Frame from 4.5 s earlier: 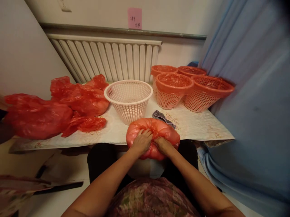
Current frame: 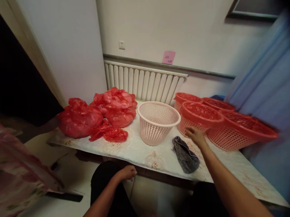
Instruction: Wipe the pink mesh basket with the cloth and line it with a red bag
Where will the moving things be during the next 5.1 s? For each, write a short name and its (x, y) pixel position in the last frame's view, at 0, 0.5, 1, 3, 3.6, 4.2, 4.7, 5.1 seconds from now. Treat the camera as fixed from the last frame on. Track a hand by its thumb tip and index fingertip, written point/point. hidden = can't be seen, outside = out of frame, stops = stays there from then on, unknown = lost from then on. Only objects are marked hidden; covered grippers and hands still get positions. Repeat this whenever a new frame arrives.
pink mesh basket: (156, 124) (156, 124) (157, 122) (159, 128) (158, 127) (158, 127) (164, 130) (169, 135)
gray cleaning cloth: (185, 155) (182, 151) (191, 154) (179, 126) (169, 134) (174, 126) (177, 121) (166, 116)
left hand: (138, 174)/(135, 176) (158, 146)/(160, 143) (165, 127)/(163, 127) (164, 135)/(164, 139) (165, 137)/(164, 139) (164, 136)/(164, 139) (169, 148)/(170, 151) (179, 165)/(173, 162)
right hand: (186, 131)/(185, 129) (185, 160)/(184, 154) (201, 153)/(199, 150) (185, 120)/(181, 119) (176, 133)/(172, 132) unknown

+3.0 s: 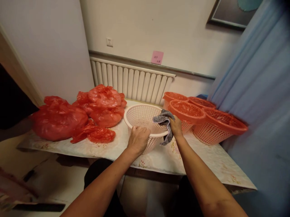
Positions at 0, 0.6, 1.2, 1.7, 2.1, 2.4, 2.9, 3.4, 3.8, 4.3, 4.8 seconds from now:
pink mesh basket: (146, 127) (145, 126) (145, 126) (151, 129) (155, 133) (155, 135) (157, 132) (155, 136) (158, 134) (152, 127) (140, 123)
gray cleaning cloth: (166, 124) (156, 132) (161, 125) (164, 119) (153, 115) (145, 116) (135, 131) (147, 118) (163, 118) (192, 119) (199, 141)
left hand: (148, 133)/(148, 137) (149, 134)/(148, 137) (148, 134)/(148, 137) (152, 145)/(153, 148) (161, 161)/(155, 158) (162, 164)/(155, 160) (158, 165)/(152, 162) (157, 166)/(150, 163) (159, 164)/(153, 160) (154, 153)/(149, 151) (146, 117)/(142, 121)
right hand: (169, 117)/(166, 117) (159, 130)/(156, 129) unknown

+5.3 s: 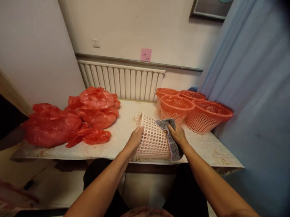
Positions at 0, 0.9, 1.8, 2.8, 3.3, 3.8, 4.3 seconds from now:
pink mesh basket: (154, 139) (155, 133) (155, 132) (149, 135) (148, 135) (148, 133) (150, 132)
gray cleaning cloth: (173, 137) (154, 133) (152, 134) (150, 132) (169, 133) (150, 130) (143, 135)
left hand: (144, 127)/(146, 132) (147, 132)/(149, 136) (145, 123)/(150, 128) (139, 142)/(143, 143) (139, 141)/(143, 142) (137, 136)/(141, 140) (137, 130)/(142, 131)
right hand: (170, 123)/(170, 123) (155, 131)/(154, 123) (152, 133)/(151, 124) (153, 128)/(150, 122) (175, 125)/(173, 124) (151, 125)/(148, 118) (146, 138)/(142, 129)

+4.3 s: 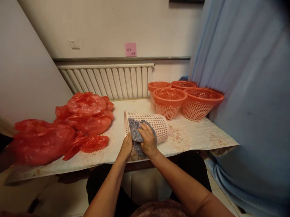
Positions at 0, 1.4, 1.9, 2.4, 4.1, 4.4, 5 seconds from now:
gray cleaning cloth: (139, 134) (136, 139) (137, 136) (163, 130) (137, 140) (150, 131) (161, 131)
left hand: (132, 131)/(138, 131) (126, 125)/(135, 132) (129, 145)/(134, 147) (129, 141)/(134, 147) (127, 137)/(135, 141) (128, 137)/(133, 143) (129, 146)/(134, 146)
right hand: (143, 137)/(137, 129) (135, 148)/(130, 140) (139, 144)/(134, 133) (167, 124)/(165, 121) (137, 145)/(133, 141) (152, 130)/(149, 126) (166, 125)/(164, 121)

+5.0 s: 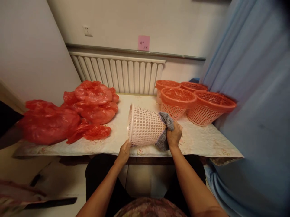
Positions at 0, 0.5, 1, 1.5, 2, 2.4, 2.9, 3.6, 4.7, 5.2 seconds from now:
pink mesh basket: (147, 126) (146, 128) (147, 130) (148, 133) (148, 133) (147, 133) (145, 132) (146, 131) (147, 125) (148, 124)
gray cleaning cloth: (165, 130) (144, 127) (149, 131) (164, 133) (164, 134) (164, 134) (164, 133) (164, 132) (164, 126) (156, 123)
left hand: (132, 140)/(136, 140) (133, 133)/(138, 138) unknown
right hand: (171, 125)/(169, 120) (145, 128)/(142, 122) (153, 129)/(148, 124) (169, 126)/(166, 122) (169, 127)/(165, 123) (169, 128)/(166, 124) (169, 128)/(166, 126) (168, 128)/(166, 125) (169, 121)/(166, 117) (155, 123)/(152, 116)

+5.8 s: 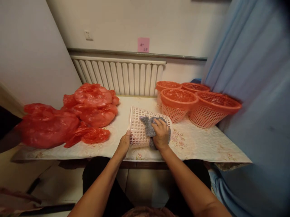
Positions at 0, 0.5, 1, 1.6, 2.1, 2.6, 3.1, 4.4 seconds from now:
pink mesh basket: (149, 127) (148, 130) (149, 129) (151, 129) (149, 128) (154, 127) (149, 128) (154, 132)
gray cleaning cloth: (152, 130) (165, 130) (146, 135) (156, 129) (167, 128) (145, 135) (165, 131) (150, 133)
right hand: (155, 129)/(151, 125) (170, 127)/(167, 121) (144, 139)/(139, 132) (160, 130)/(156, 124) (169, 122)/(167, 118) (143, 140)/(138, 133) (169, 128)/(167, 123) (153, 135)/(149, 129)

